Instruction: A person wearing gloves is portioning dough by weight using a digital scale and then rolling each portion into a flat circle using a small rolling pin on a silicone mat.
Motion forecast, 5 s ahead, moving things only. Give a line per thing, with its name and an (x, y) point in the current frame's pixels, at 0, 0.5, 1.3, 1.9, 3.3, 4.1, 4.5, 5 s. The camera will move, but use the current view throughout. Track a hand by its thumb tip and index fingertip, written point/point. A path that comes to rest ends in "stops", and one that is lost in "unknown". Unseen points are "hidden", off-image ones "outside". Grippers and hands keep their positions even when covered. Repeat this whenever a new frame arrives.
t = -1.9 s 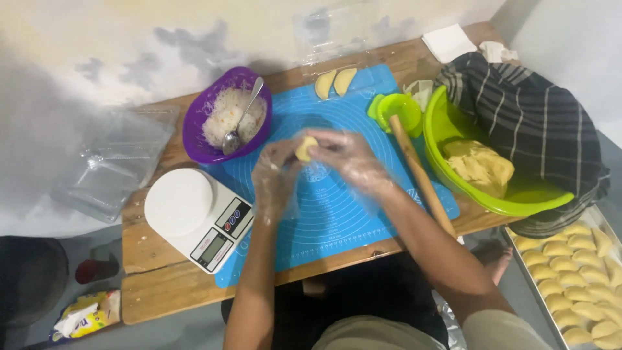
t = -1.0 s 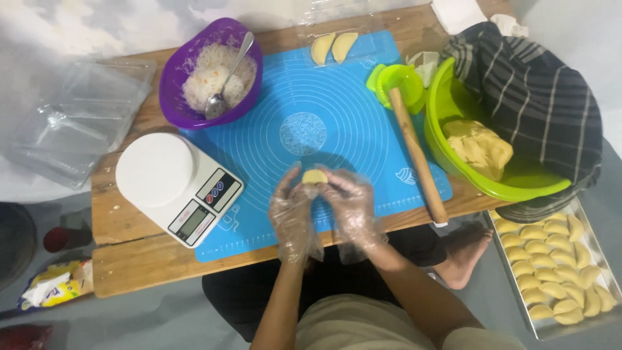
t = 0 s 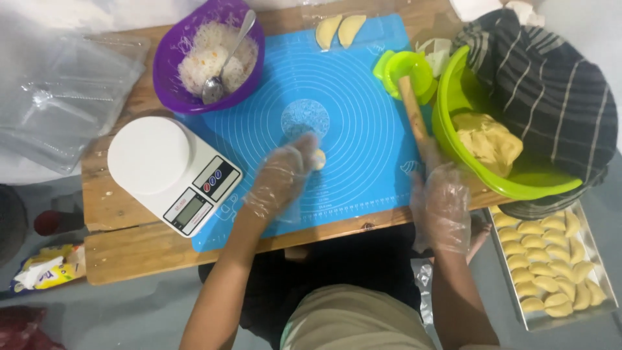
small piece of yellow dough: (317, 159) (315, 167) (311, 169) (313, 167) (316, 173) (311, 152) (316, 166) (317, 188)
wooden rolling pin: (424, 142) (401, 159) (323, 162) (320, 156) (325, 175) (319, 148) (321, 166) (324, 187)
left hand: (323, 164)/(318, 143) (321, 166)/(312, 161) (306, 126)/(293, 98) (299, 125)/(277, 98) (304, 150)/(283, 119) (290, 110)/(270, 84) (300, 140)/(275, 111) (302, 170)/(283, 148)
right hand: (402, 170)/(433, 163) (401, 183)/(409, 162) (332, 154)/(324, 131) (325, 120)/(336, 92) (346, 142)/(357, 106) (337, 104)/(343, 69) (356, 139)/(341, 97) (353, 174)/(344, 132)

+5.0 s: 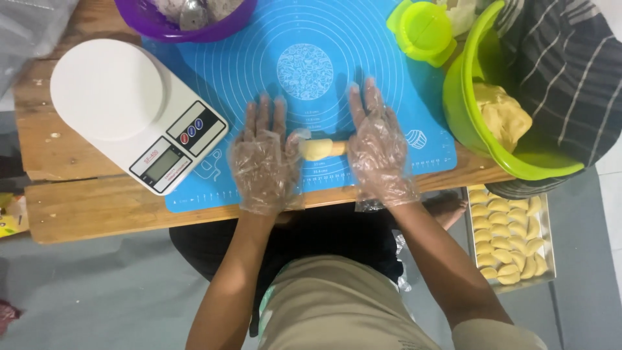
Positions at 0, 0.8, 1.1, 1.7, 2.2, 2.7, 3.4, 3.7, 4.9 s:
small piece of yellow dough: (316, 149) (310, 101) (311, 108) (316, 150) (317, 134) (315, 131) (316, 123) (317, 114) (318, 142)
wooden rolling pin: (326, 149) (321, 99) (320, 108) (330, 149) (329, 140) (345, 172) (332, 132) (332, 118) (328, 142)
left hand: (304, 127)/(281, 99) (293, 50)/(275, 16) (296, 78)/(276, 40) (282, 150)/(295, 122) (304, 141)/(300, 133) (299, 115)/(295, 111) (308, 83)/(287, 36) (309, 62)/(288, 19) (299, 115)/(281, 75)
right hand: (358, 137)/(353, 86) (354, 57)/(347, 8) (346, 84)/(343, 34) (339, 138)/(343, 96) (344, 151)/(341, 142) (388, 182)/(387, 164) (346, 106)/(364, 63) (345, 84)/(369, 41) (349, 114)/(357, 76)

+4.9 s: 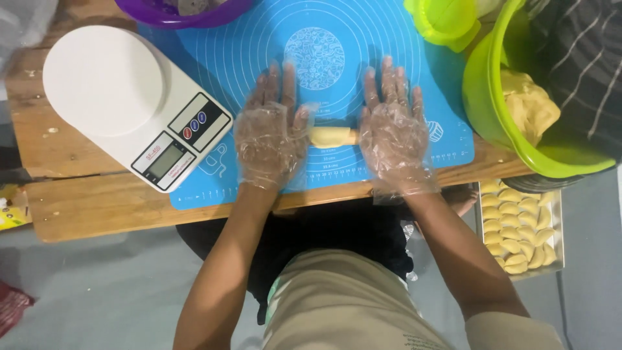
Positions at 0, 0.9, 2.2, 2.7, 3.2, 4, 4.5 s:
small piece of yellow dough: (329, 137) (329, 164) (328, 132) (332, 139) (341, 137) (330, 130) (330, 122)
wooden rolling pin: (340, 137) (339, 161) (339, 131) (348, 139) (343, 165) (345, 134) (349, 112)
left hand: (309, 108)/(290, 64) (312, 148)/(289, 105) (306, 105)/(272, 59) (327, 164)/(316, 137) (340, 137)/(335, 129) (322, 97)/(303, 49) (321, 62)/(307, 13)
right hand: (362, 107)/(372, 64) (370, 144)/(373, 102) (356, 90)/(370, 46) (360, 151)/(355, 111) (388, 162)/(385, 151) (363, 136)/(366, 120) (366, 80)/(393, 30)

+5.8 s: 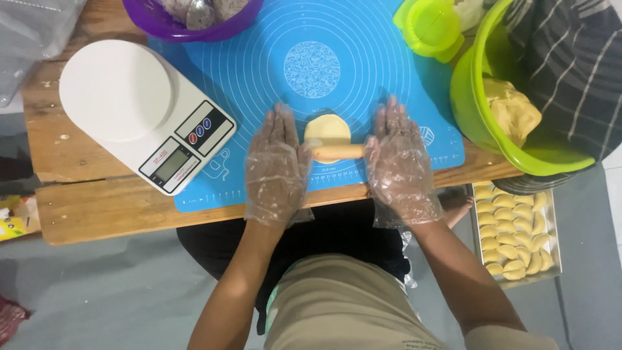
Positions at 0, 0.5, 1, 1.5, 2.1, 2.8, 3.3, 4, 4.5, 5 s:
small piece of yellow dough: (328, 137) (328, 138) (328, 135) (327, 128) (333, 145) (332, 103) (334, 101) (331, 123) stops
wooden rolling pin: (342, 152) (342, 160) (342, 119) (340, 96) (342, 141) (341, 106) (341, 106) (329, 94) (331, 83) (346, 81)
left hand: (310, 142)/(290, 107) (316, 163)/(292, 131) (308, 79)/(277, 42) (305, 30)/outside (312, 133)/(281, 98) (309, 72)/(297, 30) (302, 101)/(305, 88) (319, 135)/(323, 141) (321, 132)/(313, 109) (324, 115)/(322, 108)
right hand: (370, 137)/(380, 107) (371, 149)/(381, 118) (353, 76)/(371, 34) (360, 33)/(379, 1) (361, 123)/(368, 89) (359, 65)/(369, 27) (359, 70)/(366, 28) (364, 45)/(371, 4) (360, 28)/outside (374, 104)/(376, 82)

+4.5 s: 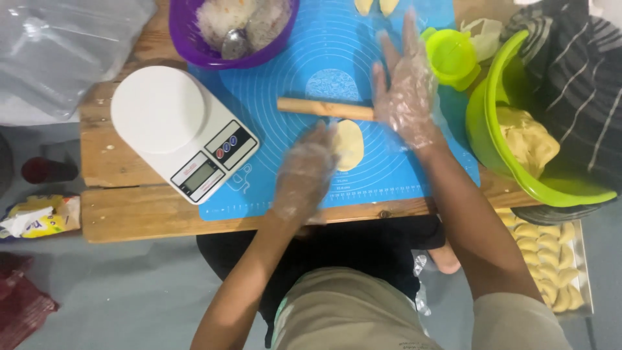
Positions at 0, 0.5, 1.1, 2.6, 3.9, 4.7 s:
small piece of yellow dough: (345, 145) (350, 145) (329, 146) (329, 142) (331, 135) (332, 133)
wooden rolling pin: (347, 111) (361, 108) (373, 105) (346, 127) (345, 123) (348, 108)
left hand: (335, 155)/(329, 133) (340, 139)/(338, 132) (307, 139)/(306, 143) (311, 70)/(308, 45) (331, 87)/(309, 51) (335, 64)/(309, 30)
right hand: (375, 63)/(402, 22) (387, 130)/(390, 110) (391, 133)/(405, 117) (359, 88)/(373, 50) (361, 95)/(378, 56) (371, 56)/(393, 23)

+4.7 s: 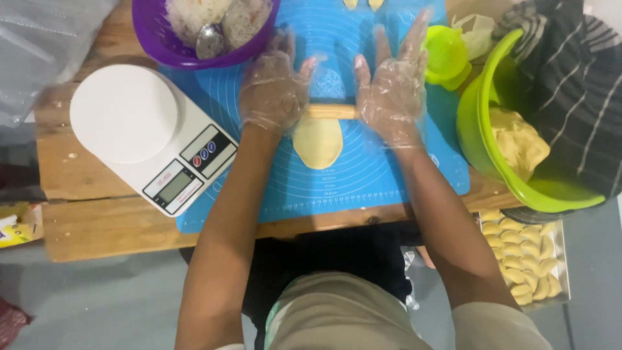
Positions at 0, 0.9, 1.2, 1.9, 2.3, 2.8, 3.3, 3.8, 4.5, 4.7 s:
small piece of yellow dough: (318, 139) (317, 139) (318, 138) (314, 149) (319, 157) (326, 157) (317, 143) (341, 165) (328, 174) (332, 166)
wooden rolling pin: (334, 112) (332, 118) (331, 128) (326, 163) (334, 183) (346, 198) (430, 143) (438, 145) (428, 146) (428, 146)
left hand: (320, 63)/(290, 26) (306, 70)/(284, 40) (298, 95)/(277, 60) (309, 182)/(286, 140) (311, 207)/(289, 164) (308, 214)/(291, 180) (308, 149)/(287, 122) (322, 154)/(330, 156) (314, 174)/(318, 155) (309, 156)/(313, 139)
right hand: (358, 57)/(382, 20) (351, 74)/(368, 45) (356, 100)/(364, 69) (362, 151)/(368, 122) (370, 173)/(382, 139) (371, 205)/(369, 177) (429, 179)/(464, 181) (389, 175)/(428, 132) (353, 164)/(342, 153) (357, 156)/(350, 145)

